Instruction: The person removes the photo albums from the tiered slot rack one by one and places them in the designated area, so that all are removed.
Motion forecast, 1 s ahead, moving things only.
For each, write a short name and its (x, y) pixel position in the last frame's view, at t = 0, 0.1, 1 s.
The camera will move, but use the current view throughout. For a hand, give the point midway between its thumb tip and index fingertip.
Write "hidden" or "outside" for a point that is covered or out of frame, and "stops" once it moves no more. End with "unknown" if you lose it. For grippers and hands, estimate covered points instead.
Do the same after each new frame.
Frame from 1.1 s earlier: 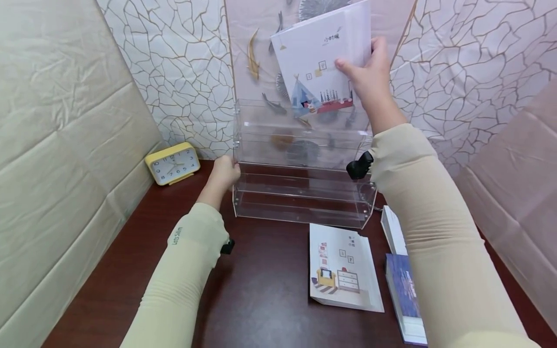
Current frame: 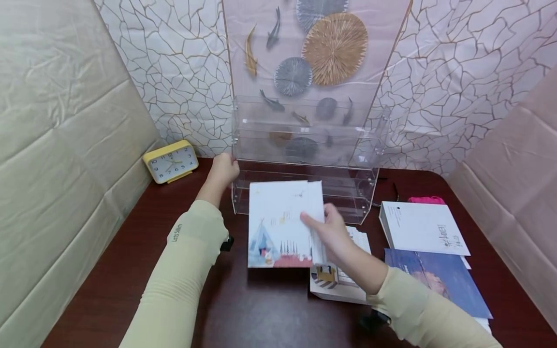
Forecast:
white photo album with tent illustration: (285, 224) (276, 241) (260, 255)
right hand: (313, 212) (304, 226) (295, 242)

